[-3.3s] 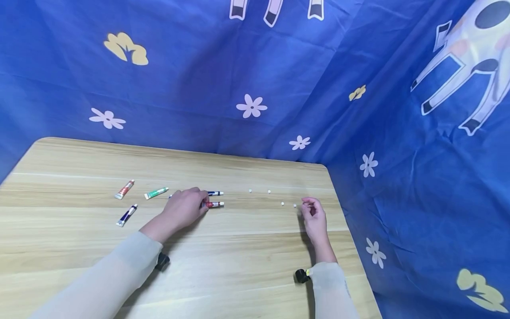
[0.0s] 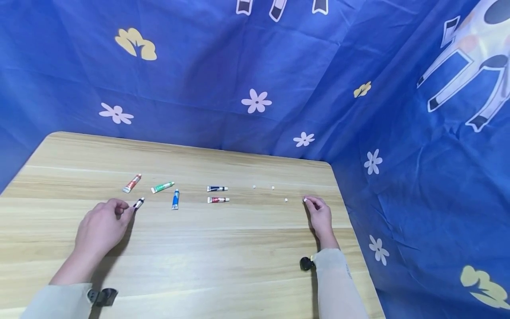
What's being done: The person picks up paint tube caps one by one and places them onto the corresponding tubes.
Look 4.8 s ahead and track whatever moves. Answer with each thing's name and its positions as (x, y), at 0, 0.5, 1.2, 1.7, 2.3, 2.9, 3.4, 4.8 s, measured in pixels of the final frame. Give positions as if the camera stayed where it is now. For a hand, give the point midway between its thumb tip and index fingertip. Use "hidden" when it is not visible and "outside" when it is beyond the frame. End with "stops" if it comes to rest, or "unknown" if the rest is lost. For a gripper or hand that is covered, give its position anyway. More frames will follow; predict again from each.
purple paint tube: (136, 206) (134, 209) (127, 206) (132, 209) (137, 215) (140, 220) (152, 224) (194, 240)
small white cap: (305, 199) (313, 199) (320, 199) (319, 201) (315, 204) (304, 210) (294, 211) (259, 221)
left hand: (113, 209) (114, 214) (106, 211) (111, 214) (115, 221) (119, 226) (130, 229) (174, 244)
right hand: (292, 199) (301, 198) (308, 199) (306, 199) (303, 202) (292, 209) (281, 210) (245, 221)

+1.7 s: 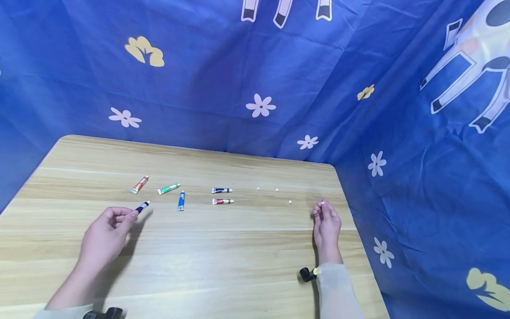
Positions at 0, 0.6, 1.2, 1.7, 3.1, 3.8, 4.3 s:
purple paint tube: (139, 209) (144, 216) (147, 220) (159, 224) (199, 240) (209, 245) (211, 245)
small white cap: (323, 203) (318, 206) (308, 211) (297, 213) (262, 221) (233, 235) (226, 242)
left hand: (119, 215) (123, 221) (127, 226) (138, 228) (180, 244) (190, 247) (193, 247)
right hand: (310, 201) (307, 204) (296, 210) (285, 211) (249, 222) (218, 236) (211, 244)

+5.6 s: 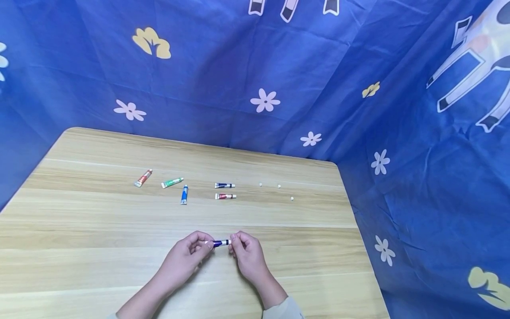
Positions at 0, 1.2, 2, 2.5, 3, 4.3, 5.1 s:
purple paint tube: (218, 243) (218, 243) (217, 243) (219, 246) (216, 251) (223, 221) (224, 207)
small white cap: (230, 242) (231, 242) (230, 241) (231, 244) (229, 247) (234, 219) (234, 205)
left hand: (200, 244) (200, 244) (200, 245) (201, 250) (200, 257) (205, 223) (207, 209)

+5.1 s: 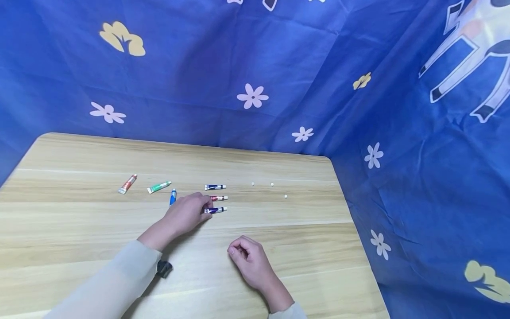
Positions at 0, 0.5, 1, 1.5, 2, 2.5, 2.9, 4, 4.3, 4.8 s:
left hand: (197, 214) (197, 209) (165, 198) (157, 205) (156, 208) stops
right hand: (214, 251) (223, 243) (237, 232) (262, 222) (268, 220) (275, 209) (277, 201) (272, 197) stops

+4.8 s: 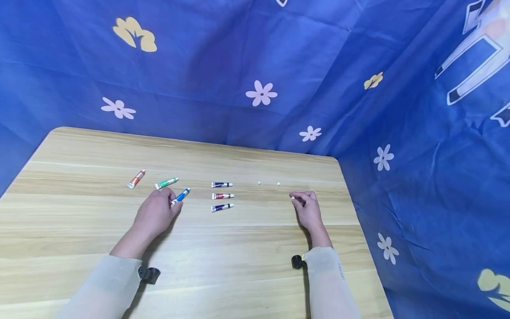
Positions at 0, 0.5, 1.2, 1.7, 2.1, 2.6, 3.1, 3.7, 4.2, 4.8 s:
light blue paint tube: (181, 197) (181, 197) (181, 197) (176, 194) (169, 202) (165, 204) (168, 203) (174, 208) (183, 214) (193, 220)
small white cap: (292, 198) (294, 198) (298, 198) (313, 196) (320, 196) (326, 198) (322, 196) (313, 204) (299, 204) (283, 208)
left hand: (163, 204) (163, 203) (161, 204) (158, 202) (150, 205) (143, 208) (146, 207) (151, 213) (160, 218) (170, 223)
right hand: (278, 198) (280, 198) (284, 196) (297, 194) (307, 195) (315, 195) (311, 194) (301, 203) (288, 204) (271, 208)

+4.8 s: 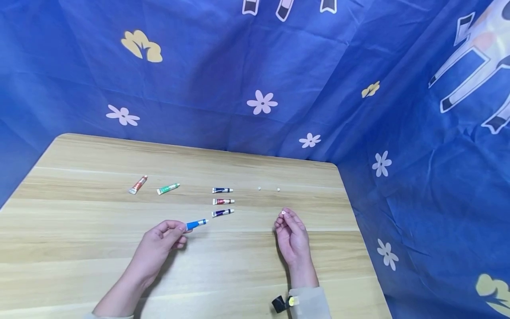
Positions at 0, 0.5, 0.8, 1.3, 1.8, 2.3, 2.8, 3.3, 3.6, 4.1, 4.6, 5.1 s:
light blue paint tube: (194, 225) (201, 228) (204, 228) (212, 229) (217, 232) (219, 232) (219, 234) (217, 235) (217, 235) (218, 236) (219, 238) (220, 239)
small white cap: (284, 213) (274, 215) (267, 217) (253, 221) (242, 226) (235, 230) (232, 232) (230, 232) (229, 233) (230, 234) (231, 236) (232, 238)
left hand: (172, 228) (178, 231) (181, 232) (188, 233) (194, 235) (196, 237) (196, 237) (194, 237) (194, 238) (194, 239) stops
right hand: (271, 213) (262, 215) (255, 217) (240, 221) (228, 227) (220, 231) (218, 233) (216, 235) (215, 234) (217, 234) (217, 237) (219, 238)

